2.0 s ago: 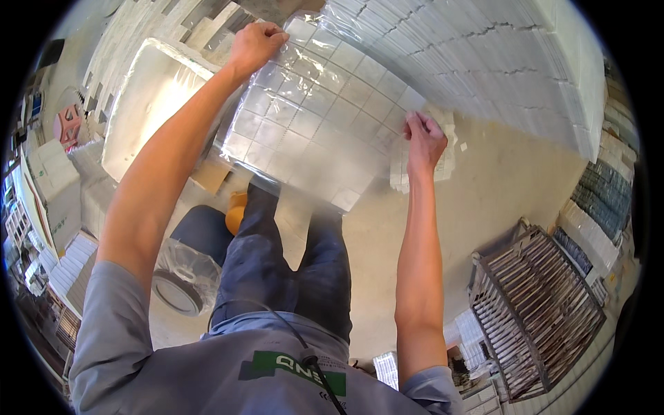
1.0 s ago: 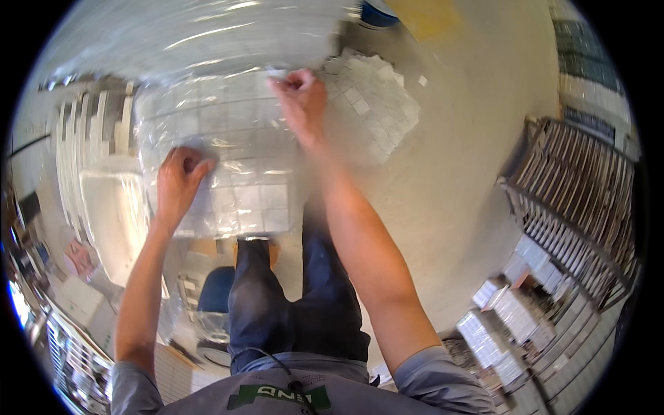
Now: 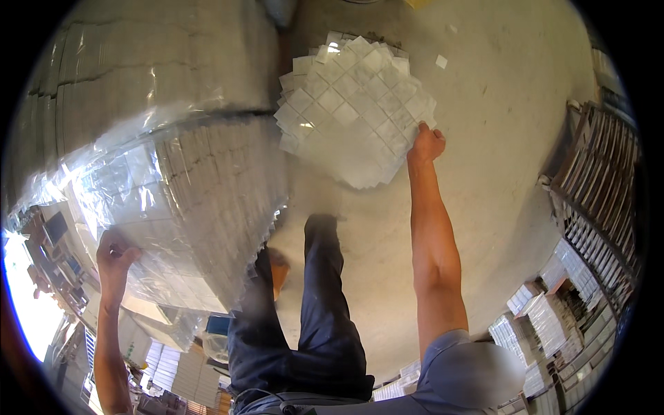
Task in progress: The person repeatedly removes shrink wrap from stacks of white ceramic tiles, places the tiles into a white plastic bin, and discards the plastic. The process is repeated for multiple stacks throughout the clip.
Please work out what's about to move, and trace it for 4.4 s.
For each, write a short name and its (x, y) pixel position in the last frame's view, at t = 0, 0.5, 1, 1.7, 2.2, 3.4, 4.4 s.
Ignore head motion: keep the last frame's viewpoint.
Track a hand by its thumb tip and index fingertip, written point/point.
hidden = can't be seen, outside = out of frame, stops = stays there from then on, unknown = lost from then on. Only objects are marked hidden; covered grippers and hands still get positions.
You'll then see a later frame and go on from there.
white marble mosaic tile sheet: (358, 114) (359, 116) (315, 236) outside (127, 318) (158, 223) (161, 211)
left hand: (134, 251)/(123, 248) (134, 247)/(127, 242) (155, 228)/(143, 225) (234, 390)/(244, 356) (157, 309)/(163, 300) (158, 268)/(143, 257) (160, 256)/(145, 248)
right hand: (422, 122)/(436, 130) (423, 120)/(420, 121) (377, 267)/(378, 253) unknown

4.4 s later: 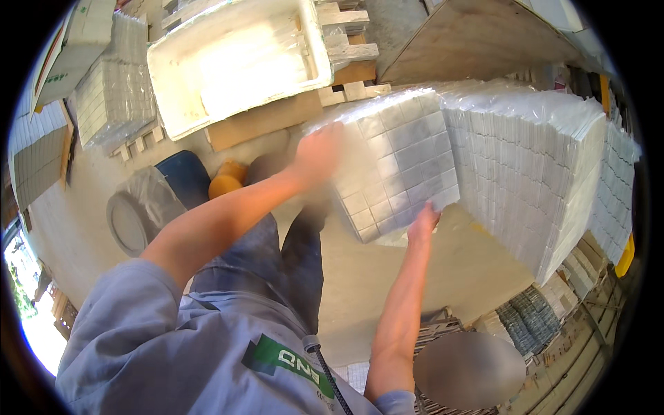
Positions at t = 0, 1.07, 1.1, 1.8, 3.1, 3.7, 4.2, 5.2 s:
clear plastic sheet: hidden (253, 79) (253, 79) (236, 68) (209, 102) (271, 120) (340, 209) (340, 214)
left hand: (336, 149)/(338, 129) (247, 81)/(248, 66) (246, 81)/(247, 68) (209, 61)/(213, 64) (196, 82)/(206, 83) (181, 82)/(180, 81) (309, 206)/(363, 136) (345, 150)/(347, 148)
right hand: (429, 200)/(436, 204) (366, 268)/(363, 267) (357, 271)/(354, 271) (282, 136)/(286, 131) (239, 63)/(233, 71) (398, 156)/(393, 147) (390, 244)/(384, 237) (388, 243)/(381, 238)

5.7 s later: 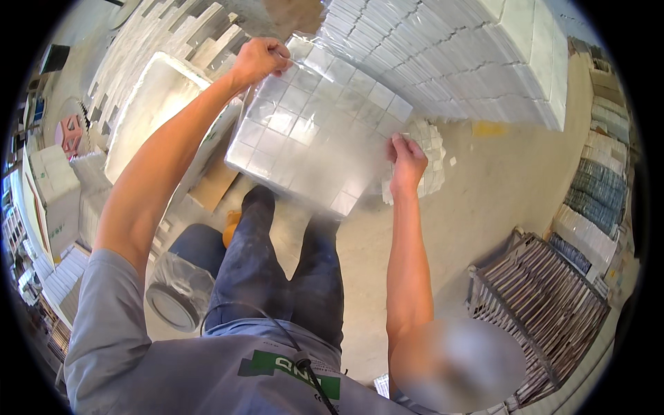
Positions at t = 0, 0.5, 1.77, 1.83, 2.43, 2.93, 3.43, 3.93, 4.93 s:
clear plastic sheet: (313, 135) (318, 129) (318, 116) (318, 116) (318, 116) (318, 116) (318, 116) hidden hidden
white marble mosaic tile sheet: (425, 164) (425, 164) (403, 159) (401, 158) (412, 162) (447, 268) (424, 280) (326, 137) (326, 126)
left hand: (288, 63)/(287, 61) (299, 43)/(291, 39) (290, 133)/(281, 128) (290, 133)/(278, 128) (289, 136)/(288, 129) (321, 137)/(313, 129) (325, 250)/(348, 225) (265, 163)/(250, 166) (265, 150)/(255, 145)
right hand: (397, 137)/(394, 141) (398, 123)/(401, 131) (428, 182)/(428, 192) (429, 179)/(428, 189) (436, 183)/(434, 183) (464, 289)/(465, 282) (502, 380)/(524, 352) (415, 123)/(422, 116) (407, 116)/(410, 117)

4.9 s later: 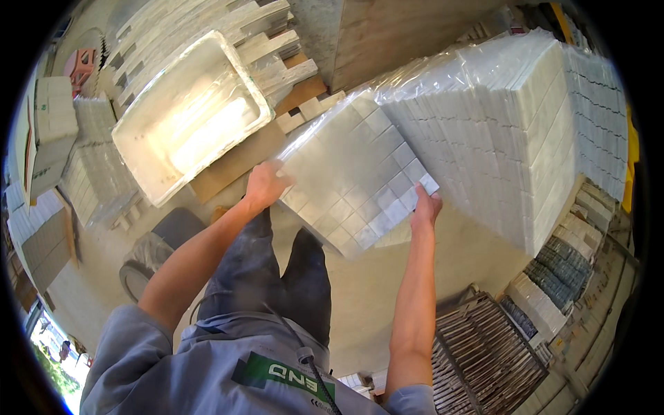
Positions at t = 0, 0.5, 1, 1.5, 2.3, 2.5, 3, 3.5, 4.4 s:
clear plastic sheet: hidden hidden (199, 123) (206, 127) (145, 218) (159, 198) (217, 179) (219, 216) (326, 267)
left hand: (294, 179)/(284, 169) (296, 193)/(283, 166) (233, 133)/(218, 125) (209, 135)/(211, 134) (138, 201)/(136, 208) (115, 164)/(120, 174) (133, 106)/(133, 116) (242, 177)/(267, 123) (308, 228)/(308, 225)
right hand: (419, 185)/(421, 185) (397, 204)/(407, 206) (415, 231)/(413, 230) (355, 282)/(355, 281) (158, 204)/(153, 176) (212, 175)/(212, 163) (312, 229)/(315, 225) (290, 271)/(291, 265) (353, 273)/(371, 249)

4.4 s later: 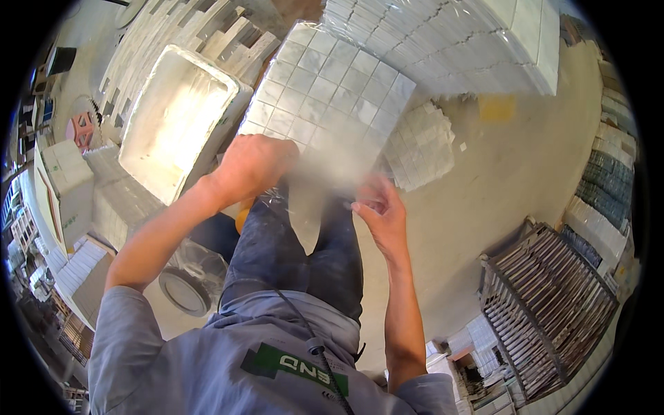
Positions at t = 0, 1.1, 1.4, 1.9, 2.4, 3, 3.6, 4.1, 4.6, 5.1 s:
clear plastic sheet: (311, 197) (322, 107) (325, 106) (353, 93) (353, 93) (353, 93) (353, 93) (353, 93) hidden hidden
white marble mosaic tile sheet: (419, 147) (419, 147) (419, 147) (419, 147) (405, 143) (409, 145) (424, 166) (456, 277) (342, 155) (336, 113)
left hand: (284, 163)/(284, 160) (299, 39)/(296, 34) (293, 30)/(285, 23) (300, 106)/(295, 93) (299, 103)/(276, 89) (287, 104)/(281, 90) (301, 106)/(292, 93) (368, 201)/(390, 159) (274, 163)/(278, 154) (277, 128)/(276, 127)
right hand: (358, 205)/(373, 174) (406, 94)/(412, 102) (402, 90)/(411, 100) (417, 107)/(411, 112) (435, 153)/(443, 164) (442, 156)/(440, 158) (427, 194)/(428, 190) (471, 369)/(487, 360) (453, 162)/(458, 152) (406, 85)/(410, 83)

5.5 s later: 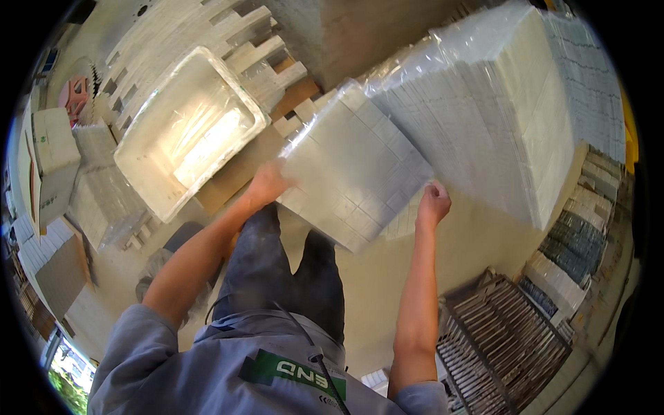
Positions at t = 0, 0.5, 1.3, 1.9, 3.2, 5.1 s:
clear plastic sheet: hidden hidden (188, 149) (195, 143) (363, 277) (284, 230)
left hand: (296, 179)/(285, 168) (288, 178)/(279, 152) (271, 164)/(262, 141) (213, 130)/(212, 125) (352, 253)/(331, 248) (252, 202)/(254, 193)
right hand: (429, 186)/(431, 182) (378, 214)/(391, 210) (406, 227)/(403, 223) (338, 286)/(335, 285) (376, 284)/(402, 256) (355, 258)/(346, 254)

